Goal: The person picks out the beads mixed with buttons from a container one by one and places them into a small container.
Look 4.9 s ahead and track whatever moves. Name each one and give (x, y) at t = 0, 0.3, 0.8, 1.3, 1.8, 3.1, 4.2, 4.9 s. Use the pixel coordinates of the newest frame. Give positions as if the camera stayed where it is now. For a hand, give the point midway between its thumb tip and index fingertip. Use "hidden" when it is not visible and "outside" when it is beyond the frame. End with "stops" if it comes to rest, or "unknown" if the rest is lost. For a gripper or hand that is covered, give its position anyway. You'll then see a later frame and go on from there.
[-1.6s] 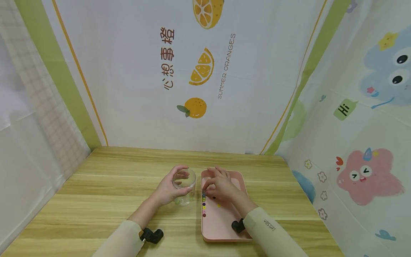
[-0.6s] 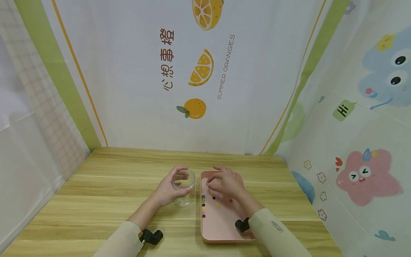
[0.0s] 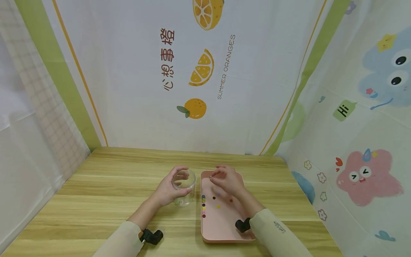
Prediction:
pale blue translucent bead: (210, 178) (211, 175) (212, 172) (210, 169) (206, 166) (187, 170) (187, 203) (187, 203)
right hand: (208, 179) (208, 177) (208, 174) (207, 169) (203, 166) (184, 172) (186, 169) (199, 168)

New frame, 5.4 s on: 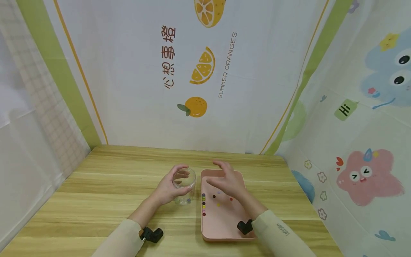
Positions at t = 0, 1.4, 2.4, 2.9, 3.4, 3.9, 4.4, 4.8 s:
blue-gray translucent bead: (204, 195) (204, 195) (203, 195) (204, 195) (207, 193) (210, 189) (212, 184) (213, 179)
right hand: (206, 171) (204, 191) (202, 195) (202, 196) (205, 194) (207, 192) (209, 187) (210, 180)

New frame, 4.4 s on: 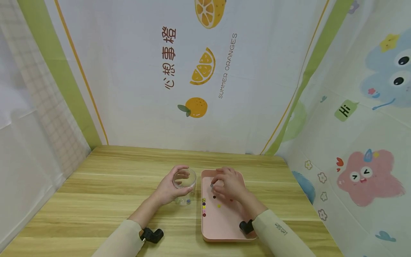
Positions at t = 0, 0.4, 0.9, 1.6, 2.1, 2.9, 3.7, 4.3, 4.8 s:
blue-gray translucent bead: (212, 185) (213, 180) (213, 173) (211, 168) (207, 165) (197, 165) (188, 170) (182, 203) (182, 203)
right hand: (210, 187) (210, 181) (210, 175) (207, 169) (203, 166) (194, 165) (185, 172) (183, 173) (191, 167)

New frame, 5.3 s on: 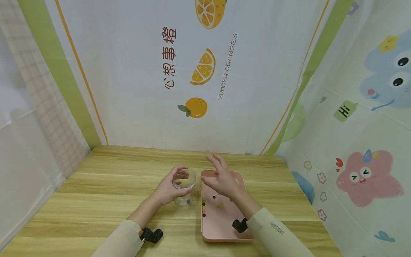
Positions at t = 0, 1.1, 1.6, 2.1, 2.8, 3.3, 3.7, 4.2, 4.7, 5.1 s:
yellow-green translucent bead: (204, 200) (204, 200) (204, 200) (204, 200) (204, 199) (206, 192) (208, 186) (209, 180) (210, 177) (209, 173)
right hand: (200, 167) (203, 191) (202, 197) (201, 201) (201, 202) (204, 195) (205, 188) (206, 183) (207, 179) (207, 176)

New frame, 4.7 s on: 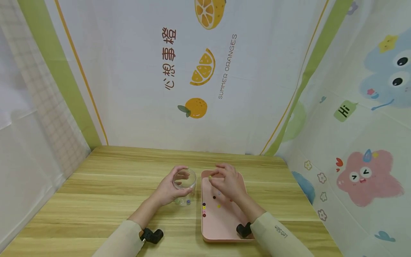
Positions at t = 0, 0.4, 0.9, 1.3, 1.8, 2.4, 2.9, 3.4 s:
yellow-green translucent bead: (210, 177) (209, 173) (206, 171) (203, 170) (198, 169) (192, 169) (189, 170) (186, 174)
right hand: (207, 180) (207, 176) (203, 173) (200, 172) (195, 171) (190, 172) (186, 173) (183, 176)

